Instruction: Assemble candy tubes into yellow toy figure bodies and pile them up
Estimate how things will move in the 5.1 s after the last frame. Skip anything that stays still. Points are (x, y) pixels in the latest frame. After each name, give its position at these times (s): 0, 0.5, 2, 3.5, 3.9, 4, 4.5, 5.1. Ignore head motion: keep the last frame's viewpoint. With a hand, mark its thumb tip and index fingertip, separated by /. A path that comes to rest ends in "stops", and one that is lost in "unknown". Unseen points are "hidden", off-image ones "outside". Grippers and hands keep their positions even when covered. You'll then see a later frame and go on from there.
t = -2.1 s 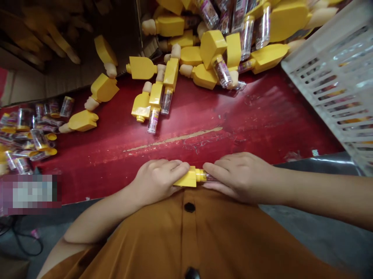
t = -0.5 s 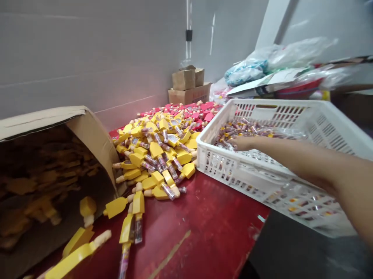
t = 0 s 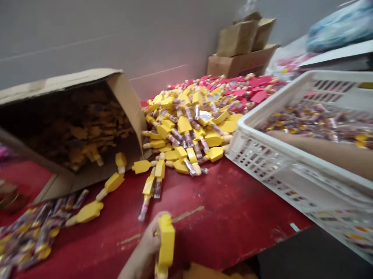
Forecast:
yellow toy figure body: (166, 243) (168, 252) (174, 278) hidden hidden hidden hidden hidden
clear candy tube with yellow cap: hidden (200, 209) (195, 272) hidden hidden hidden hidden hidden
yellow toy figure body: (113, 183) (113, 183) (113, 183) hidden hidden hidden (160, 223) outside
clear candy tube with yellow cap: hidden hidden hidden hidden hidden hidden (228, 173) (193, 275)
left hand: (165, 235)/(167, 224) (169, 267)/(171, 240) outside/(168, 270) unknown

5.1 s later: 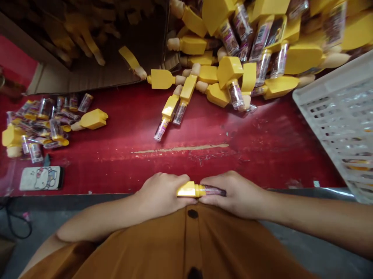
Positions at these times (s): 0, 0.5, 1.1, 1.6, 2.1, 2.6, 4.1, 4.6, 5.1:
yellow toy figure body: (186, 190) (189, 178) (189, 175) (186, 185) (188, 181) (190, 182) (172, 154) (161, 154) (159, 155)
clear candy tube with yellow cap: (212, 191) (202, 177) (204, 174) (205, 183) (199, 179) (215, 181) (204, 169) (190, 169) (189, 169)
left hand: (192, 201)/(184, 190) (182, 170)/(184, 169) (182, 168)/(182, 166) (191, 192)/(181, 182) (186, 181)/(180, 176) (189, 179)/(185, 175) (162, 150)/(140, 123) (154, 133)/(164, 132) (152, 138)/(148, 139)
right hand: (202, 196)/(206, 198) (198, 174)/(199, 189) (201, 172)/(199, 178) (195, 186)/(203, 196) (193, 178)/(199, 191) (202, 185)/(202, 187) (200, 173)/(199, 157) (186, 178)/(187, 162) (186, 177)/(187, 162)

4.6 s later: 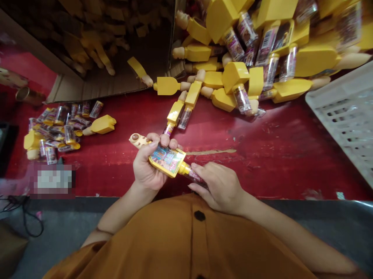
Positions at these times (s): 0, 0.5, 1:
left hand: (159, 138)/(169, 137) (157, 144)/(153, 144) (162, 142)/(159, 153)

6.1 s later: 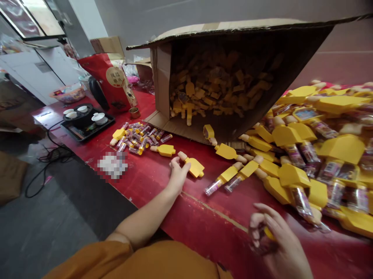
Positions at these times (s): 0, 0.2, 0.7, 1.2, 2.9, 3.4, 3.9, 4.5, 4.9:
yellow toy figure body: (196, 173) (191, 165) (191, 165) (191, 165) (223, 186) (224, 204) (235, 238) (226, 273) outside
clear candy tube with yellow cap: (268, 236) (264, 227) (162, 144) hidden hidden hidden hidden hidden hidden
clear candy tube with yellow cap: hidden hidden hidden hidden hidden hidden (296, 260) outside outside
right hand: (263, 215)/(256, 206) (256, 205)/(260, 189) (228, 199)/(229, 192) (221, 204)/(219, 202) unknown

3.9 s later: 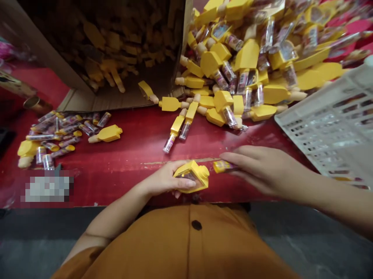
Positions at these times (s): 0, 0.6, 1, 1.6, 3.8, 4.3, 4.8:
yellow toy figure body: (192, 177) (194, 203) (200, 214) (196, 192) hidden hidden hidden
clear candy tube with yellow cap: (227, 166) (222, 200) (226, 211) (221, 192) hidden hidden hidden
yellow toy figure body: (147, 91) (147, 91) (147, 91) (147, 91) (147, 91) (139, 96) (194, 159)
left hand: (196, 183)/(198, 173) (206, 215)/(198, 205) (196, 219)/(198, 209) (190, 194)/(194, 186) (152, 99)/(140, 93) (142, 92)/(144, 91) (208, 170)/(202, 149)
right hand: (230, 171)/(218, 162) (227, 206)/(214, 191) (225, 214)/(216, 207) (217, 194)/(214, 196) unknown

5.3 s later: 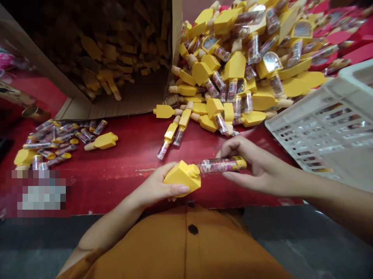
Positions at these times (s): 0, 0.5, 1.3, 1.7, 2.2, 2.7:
yellow toy figure body: (182, 177) (186, 185) (189, 215) (190, 224) (194, 236) (191, 206)
clear candy tube with yellow cap: (223, 165) (217, 174) (215, 217) (214, 225) (213, 236) (210, 208)
left hand: (192, 189)/(189, 174) (193, 198)/(192, 180) (200, 230)/(194, 217) (197, 236)/(187, 221) (191, 243)/(187, 229) (193, 218)/(184, 205)
right hand: (223, 172)/(221, 161) (215, 182)/(206, 172) (207, 225)/(212, 226) (208, 234)/(206, 233) (210, 241)/(217, 241) (201, 216)/(203, 212)

